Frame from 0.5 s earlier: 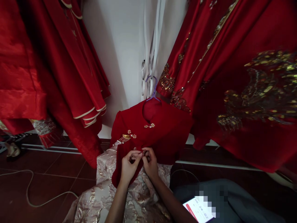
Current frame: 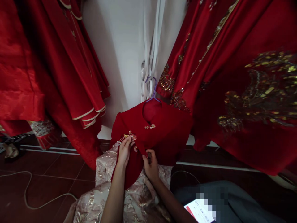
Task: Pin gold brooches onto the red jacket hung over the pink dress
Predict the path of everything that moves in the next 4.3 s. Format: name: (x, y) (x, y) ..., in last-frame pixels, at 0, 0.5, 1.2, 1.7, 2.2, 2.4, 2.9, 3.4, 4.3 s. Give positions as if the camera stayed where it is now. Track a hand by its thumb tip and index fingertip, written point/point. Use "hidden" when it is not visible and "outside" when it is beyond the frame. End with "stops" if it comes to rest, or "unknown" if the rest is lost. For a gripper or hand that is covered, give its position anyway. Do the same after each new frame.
red jacket with gold clasps: (148, 137) (148, 136) (151, 137) (151, 137) (152, 137) (152, 138) (152, 137) (157, 140) (113, 157)
pink brocade dress: (138, 196) (138, 196) (138, 196) (138, 196) (138, 196) (138, 196) (138, 196) (138, 196) (145, 179)
left hand: (131, 137)/(132, 136) (133, 137)/(133, 135) (153, 129)/(152, 125) (152, 127)/(152, 125) (152, 126)/(153, 125) (152, 126)/(153, 126) (151, 124)/(152, 126) (137, 122)/(139, 111) (106, 152)/(106, 150)
right hand: (145, 156)/(145, 153) (144, 156)/(145, 152) (144, 158)/(146, 155) (144, 158)/(146, 155) (146, 159)/(148, 157) (146, 159)/(148, 157) (145, 159)/(147, 157) (155, 113)/(154, 108) (186, 124)/(184, 126)

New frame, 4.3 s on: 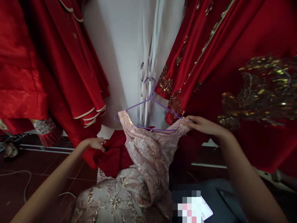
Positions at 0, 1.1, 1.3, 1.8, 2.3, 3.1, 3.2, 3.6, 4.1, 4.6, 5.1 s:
red jacket with gold clasps: (114, 155) (123, 151) (123, 151) (123, 151) (123, 151) (123, 151) (123, 151) (123, 151) (123, 151) (116, 154) (134, 149)
pink brocade dress: (144, 177) (145, 175) (148, 176) (151, 175) (151, 177) (147, 176) stops
left hand: (106, 151)/(106, 149) (127, 127)/(126, 131) (146, 130)/(146, 131) (155, 136)/(154, 136) (160, 142)/(159, 139) (120, 126)/(119, 125) (119, 126)/(119, 125) (119, 122)/(119, 121) (128, 114)/(129, 113) (112, 140)/(111, 142) (138, 106)/(135, 107)
right hand: (184, 124)/(182, 126) (180, 138)/(180, 142) (178, 139)/(177, 139) (203, 125)/(202, 123) (193, 117)/(191, 114) (179, 109)/(177, 111) (179, 109)/(177, 111) (178, 110)/(177, 111) (177, 111)/(176, 112) (176, 111)/(175, 113) (179, 116)/(179, 117)

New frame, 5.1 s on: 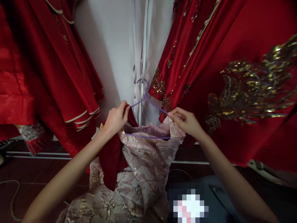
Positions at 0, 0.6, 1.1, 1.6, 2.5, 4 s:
red jacket with gold clasps: (112, 152) (109, 146) (111, 145) (109, 144) (122, 131) (140, 131)
pink brocade dress: (140, 177) (133, 190) stops
purple wire hanger: (146, 113) (143, 114) (145, 113) (146, 112) (145, 112) (145, 101)
left hand: (130, 108)/(127, 109) (128, 109)/(126, 115) (124, 114)/(124, 118) (121, 115)/(125, 117) (123, 114)/(121, 119) (143, 137)/(145, 130)
right hand: (170, 117)/(170, 118) (149, 119)/(158, 125) (149, 117)/(154, 122) (143, 122)/(138, 124) (170, 107)/(165, 105) (144, 133)/(146, 130)

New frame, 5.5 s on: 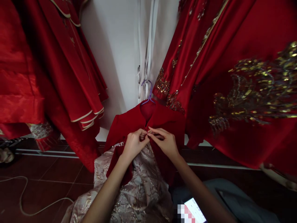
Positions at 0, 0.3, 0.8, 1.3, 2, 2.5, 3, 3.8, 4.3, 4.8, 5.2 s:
red jacket with gold clasps: (146, 130) (146, 131) (146, 131) (147, 134) (147, 137) stops
left hand: (148, 138)/(148, 135) (147, 137)/(148, 137) (139, 148)/(144, 133) (155, 155)/(156, 157) (136, 145)/(133, 140) (133, 143)/(130, 139) (133, 142)/(128, 138) (131, 141)/(129, 137) (129, 142)/(127, 137) (138, 158)/(140, 155) (137, 156)/(137, 154)
right hand: (151, 135)/(149, 128) (150, 136)/(148, 128) (161, 148)/(162, 143) (170, 149)/(172, 145) (144, 142)/(146, 142) (136, 143)/(135, 139) (135, 140)/(135, 135) (135, 139)/(133, 133) (135, 136)/(133, 132) (149, 160)/(151, 157) (143, 152)/(144, 153)

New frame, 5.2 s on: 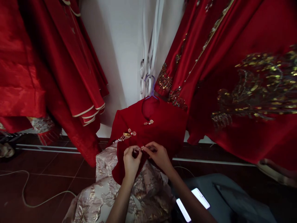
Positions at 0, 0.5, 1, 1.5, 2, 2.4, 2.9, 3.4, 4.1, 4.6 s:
left hand: (139, 151)/(139, 149) (140, 151)/(139, 149) (138, 150)/(137, 146) (141, 152)/(140, 150) (141, 151)/(140, 151) (142, 152)/(141, 151) (133, 134)/(132, 133) (133, 134)/(134, 132) (153, 123)/(152, 122) (151, 123)/(154, 123)
right hand: (145, 148)/(146, 149) (144, 148)/(143, 148) (148, 147)/(146, 146) (148, 148)/(146, 149) (146, 150)/(146, 149) (145, 153)/(145, 149) (145, 153)/(147, 149) (145, 153)/(147, 150) (148, 155)/(149, 151) (162, 125)/(162, 121)

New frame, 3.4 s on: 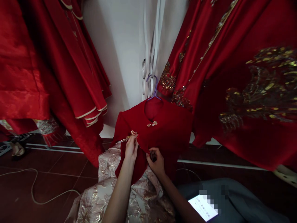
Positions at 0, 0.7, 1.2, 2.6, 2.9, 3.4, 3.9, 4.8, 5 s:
red jacket with gold clasps: (151, 136) (152, 135) (152, 135) (119, 154) stops
pink brocade dress: (142, 196) (142, 196) (142, 196) (149, 171) (149, 172) (151, 174) stops
purple wire hanger: (154, 97) (154, 97) (154, 97) (154, 97) (154, 97) (154, 97) (154, 97) (157, 108) (157, 108)
left hand: (135, 136)/(136, 134) (155, 125)/(154, 123) (153, 125)/(156, 124) (124, 117)/(123, 111) (124, 112)/(123, 116) (144, 129)/(143, 129) (152, 137)/(151, 138) (120, 124)/(119, 125) (120, 123)/(120, 122)
right hand: (148, 155)/(149, 152) (150, 157)/(152, 154) (165, 127)/(165, 123) (183, 116)/(179, 114) (191, 113)/(189, 112) (187, 135)/(184, 135) (209, 120)/(208, 119) (188, 108)/(187, 108) (188, 108)/(187, 108)

